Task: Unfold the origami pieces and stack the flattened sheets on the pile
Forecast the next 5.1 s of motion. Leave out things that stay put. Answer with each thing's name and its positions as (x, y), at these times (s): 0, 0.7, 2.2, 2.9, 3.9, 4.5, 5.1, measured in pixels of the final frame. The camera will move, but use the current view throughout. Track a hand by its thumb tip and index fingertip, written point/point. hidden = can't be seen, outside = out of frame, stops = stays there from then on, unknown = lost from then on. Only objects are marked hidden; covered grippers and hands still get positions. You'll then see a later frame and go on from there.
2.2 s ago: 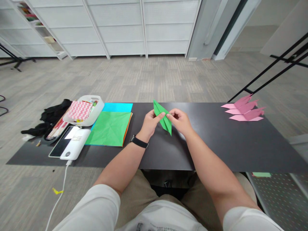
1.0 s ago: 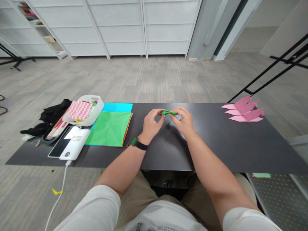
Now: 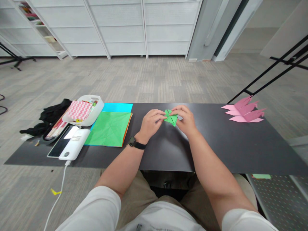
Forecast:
green origami paper: (171, 117) (172, 119) (167, 115) (167, 112) (166, 116) (164, 116) (158, 112)
left hand: (163, 119)/(167, 120) (165, 120)/(167, 116) (161, 116)/(164, 115) (163, 116)/(164, 109) (168, 118)/(164, 116) (162, 113)/(160, 114) (155, 108)/(154, 109)
right hand: (172, 117)/(169, 116) (171, 117)/(170, 118) (172, 115)/(174, 116) (169, 116)/(170, 112) (168, 117)/(172, 118) (164, 122)/(169, 122) (164, 124)/(167, 126)

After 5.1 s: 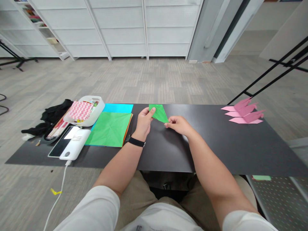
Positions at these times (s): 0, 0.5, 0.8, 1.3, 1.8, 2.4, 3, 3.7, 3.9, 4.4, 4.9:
green origami paper: (158, 113) (158, 116) (159, 117) (161, 115) (164, 111) (162, 113) (163, 113) (164, 116) (166, 117) (165, 120) (158, 113)
left hand: (155, 108)/(155, 110) (152, 107)/(152, 108) (156, 109)/(155, 110) (156, 108)/(156, 113) (158, 109)/(156, 110) (155, 107)/(156, 112) (159, 111)/(159, 112) (165, 115)/(163, 113) (163, 113)/(161, 112) (161, 114)/(161, 114) (151, 108)/(151, 108)
right hand: (164, 125)/(167, 127) (163, 131)/(160, 118) (162, 123)/(162, 118) (166, 120)/(170, 123) (171, 115)/(171, 117) (171, 116)/(166, 112) (164, 120)/(165, 112) (168, 116)/(164, 116) (169, 114)/(167, 115) (167, 116)/(165, 118) (169, 118)/(167, 114)

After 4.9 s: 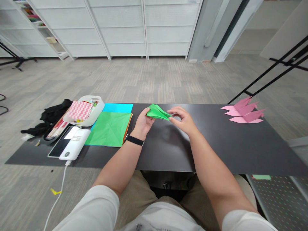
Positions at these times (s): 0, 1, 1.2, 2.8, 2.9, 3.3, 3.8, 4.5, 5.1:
green origami paper: (157, 113) (165, 110) (173, 109) (164, 115) (165, 116) (169, 117) (174, 112) (172, 132) (172, 134)
left hand: (150, 108)/(151, 108) (163, 118)/(162, 118) (157, 114)/(156, 114) (152, 109)/(152, 113) unknown
right hand: (169, 118)/(167, 113) (180, 108)/(179, 108) (193, 103)/(193, 104) (178, 113)/(180, 111) (180, 113)/(182, 111) (187, 107)/(188, 111) (192, 104)/(193, 106) (186, 138)/(187, 139) (188, 137)/(186, 133)

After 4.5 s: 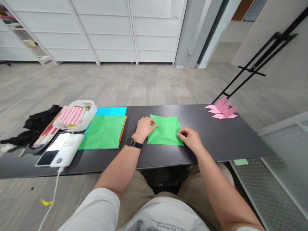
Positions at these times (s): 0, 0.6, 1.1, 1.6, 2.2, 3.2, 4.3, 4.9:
left hand: (157, 125)/(155, 124) (168, 135)/(166, 123) stops
right hand: (178, 134)/(179, 135) (180, 133)/(177, 130) (173, 127)/(169, 119) (170, 125)/(169, 116) (169, 132)/(168, 122) (167, 132)/(167, 122) (168, 131)/(167, 121) (176, 128)/(176, 119)

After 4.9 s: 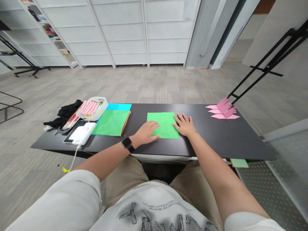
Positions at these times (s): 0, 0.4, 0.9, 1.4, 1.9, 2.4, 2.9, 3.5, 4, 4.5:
green origami paper: (162, 125) (162, 125) (161, 124) (158, 119) (107, 112) (114, 122) (111, 122) stops
left hand: (159, 136)/(159, 126) (163, 140)/(162, 135) (161, 138)/(158, 136) (151, 122)/(152, 123) (89, 90)/(91, 94) (113, 107)/(115, 107) (128, 123)/(123, 116) (126, 123)/(120, 116) (128, 121)/(119, 112) (157, 123)/(156, 116)
right hand: (173, 124)/(174, 116) (175, 122)/(176, 114) (177, 120)/(178, 114) (180, 119)/(179, 115) (178, 120)/(179, 115) (178, 120)/(179, 116) (178, 121)/(179, 116) (177, 121)/(178, 117) (177, 121)/(178, 117) (194, 118)/(193, 114)

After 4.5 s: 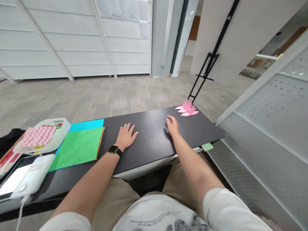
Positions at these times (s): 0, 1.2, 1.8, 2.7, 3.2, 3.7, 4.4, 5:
pink origami crane: (191, 112) (160, 116) (135, 126) (136, 129) (137, 129) (139, 126) (135, 118) (134, 116)
left hand: (137, 133)/(134, 126) (132, 128)/(132, 126) (134, 119)/(134, 121) (140, 123)/(138, 126) (140, 123)/(137, 126) (140, 124)/(138, 125) (135, 119)/(133, 119) (132, 118)/(131, 119)
right hand: (168, 120)/(167, 117) (164, 115)/(161, 115) (137, 122)/(136, 124) (139, 116)/(141, 119) (138, 117)/(141, 120) (141, 114)/(143, 118) (136, 120)/(138, 121) (135, 122)/(136, 122)

